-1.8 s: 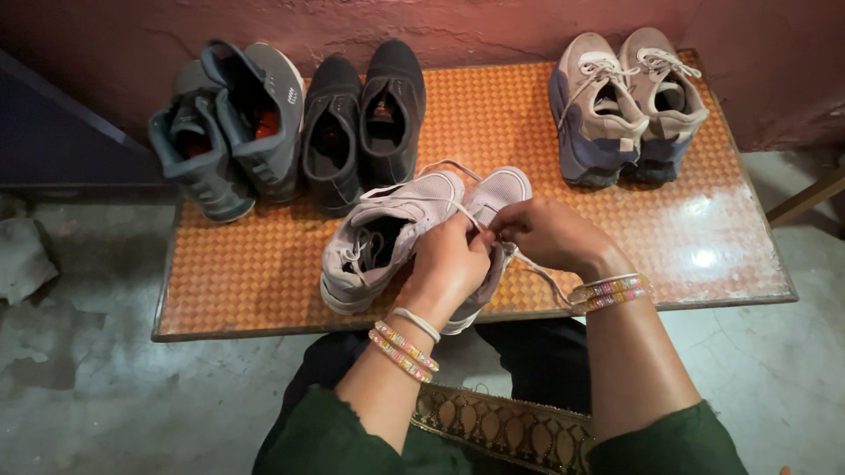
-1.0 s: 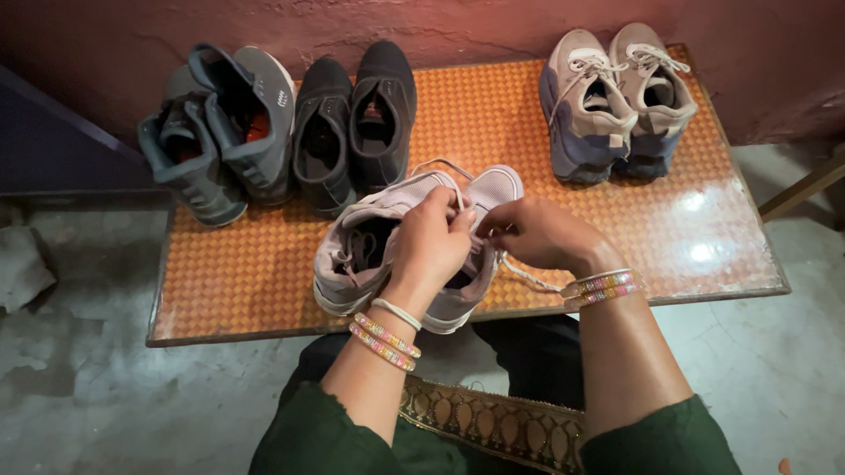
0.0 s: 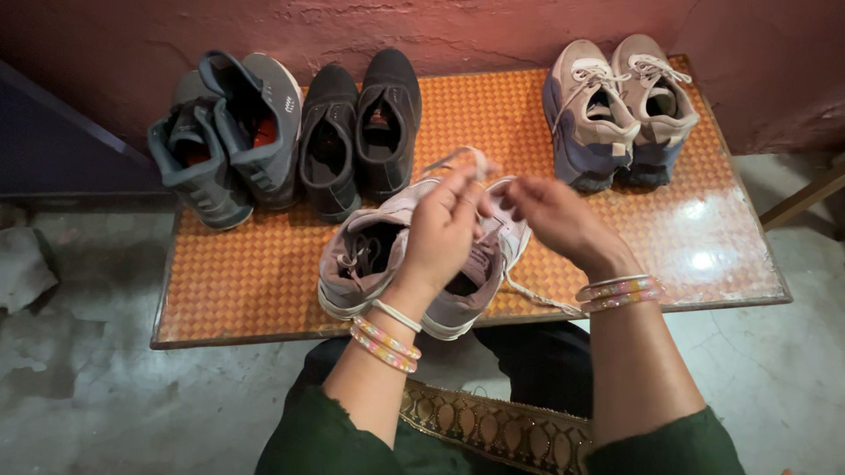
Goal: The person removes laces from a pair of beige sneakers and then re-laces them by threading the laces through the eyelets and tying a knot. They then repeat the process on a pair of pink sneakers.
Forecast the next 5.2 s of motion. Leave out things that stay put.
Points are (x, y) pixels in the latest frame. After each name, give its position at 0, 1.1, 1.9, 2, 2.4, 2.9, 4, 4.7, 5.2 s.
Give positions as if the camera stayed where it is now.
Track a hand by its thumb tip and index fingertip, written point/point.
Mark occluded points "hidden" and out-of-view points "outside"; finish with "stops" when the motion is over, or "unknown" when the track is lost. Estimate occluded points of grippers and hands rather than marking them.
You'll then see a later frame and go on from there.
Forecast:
pale pink shoelace: (488, 201) (519, 241) (585, 201) (565, 200) (518, 260) (516, 266) (515, 258) stops
left hand: (483, 184)/(497, 169) (477, 190)/(478, 150) (438, 184)/(436, 179) (458, 190)/(449, 187) (482, 198)/(485, 192) (496, 204)/(494, 179) (474, 215)/(476, 208) (475, 217)/(476, 212) (480, 218)/(479, 213)
right hand: (506, 189)/(498, 205) (523, 196)/(515, 205) (616, 154)/(605, 152) (578, 185)/(583, 168) (498, 204)/(493, 195) (512, 204)/(520, 201) (499, 228)/(503, 230) (492, 226)/(498, 224) (490, 224)/(497, 222)

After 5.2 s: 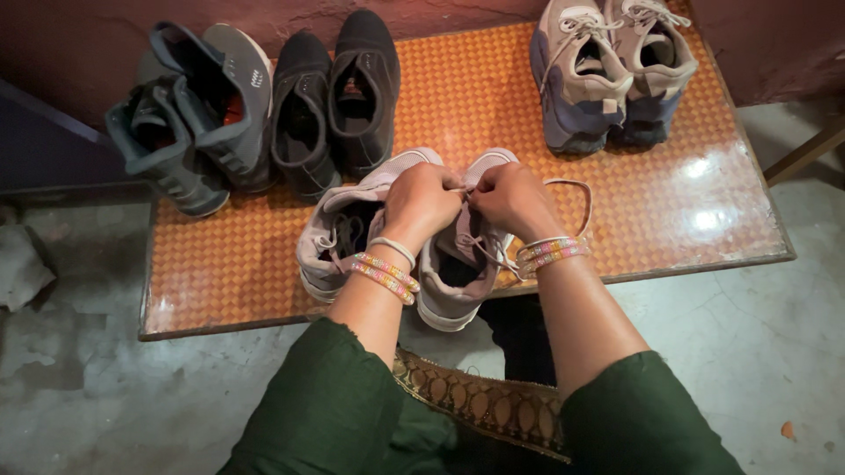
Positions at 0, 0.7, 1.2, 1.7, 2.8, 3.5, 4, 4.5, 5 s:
pale pink shoelace: (502, 232) (498, 233) (491, 236) (490, 233) (485, 166) (481, 153) (495, 111) (514, 139) (509, 170)
left hand: (462, 191)/(462, 187) (467, 192)/(454, 189) (458, 186)/(464, 169) (448, 165)/(448, 162) (464, 157)/(467, 153) (450, 128)/(452, 92) (469, 159)/(467, 162) (475, 189)/(457, 152) (464, 231)/(458, 180)
right hand: (474, 198)/(482, 195) (476, 196)/(484, 195) (492, 190)/(486, 182) (491, 188)/(485, 184) (582, 62)/(569, 40) (488, 124)/(475, 117) (534, 89)/(525, 57) (587, 66)/(591, 36) (533, 150)/(556, 132)

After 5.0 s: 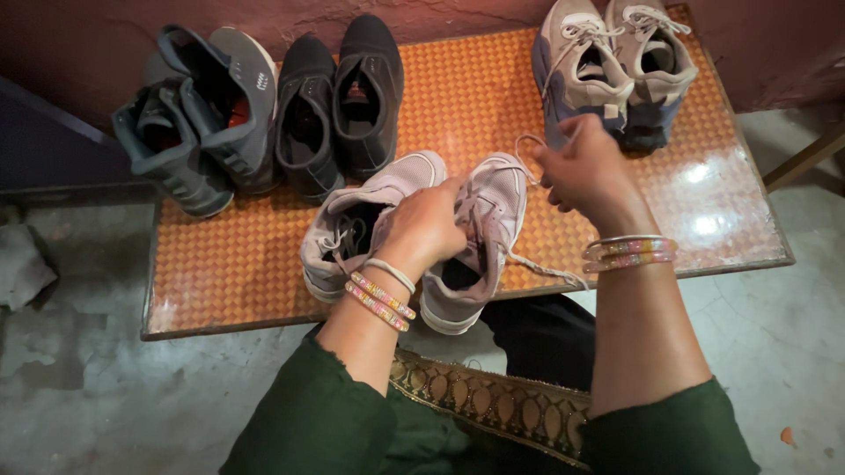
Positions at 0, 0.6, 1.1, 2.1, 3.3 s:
pale pink sneaker: (473, 244) (461, 244) stops
pale pink shoelace: (512, 172) (503, 198) (512, 198) (507, 192) (503, 193)
left hand: (466, 232)/(461, 181) (440, 218)/(455, 217) (482, 223)/(489, 219) (497, 222)/(486, 219) (482, 222)/(483, 218)
right hand: (536, 152)/(559, 134) (513, 200)/(513, 198) (518, 202)/(529, 203) (509, 211)/(510, 209) (511, 214)/(499, 208)

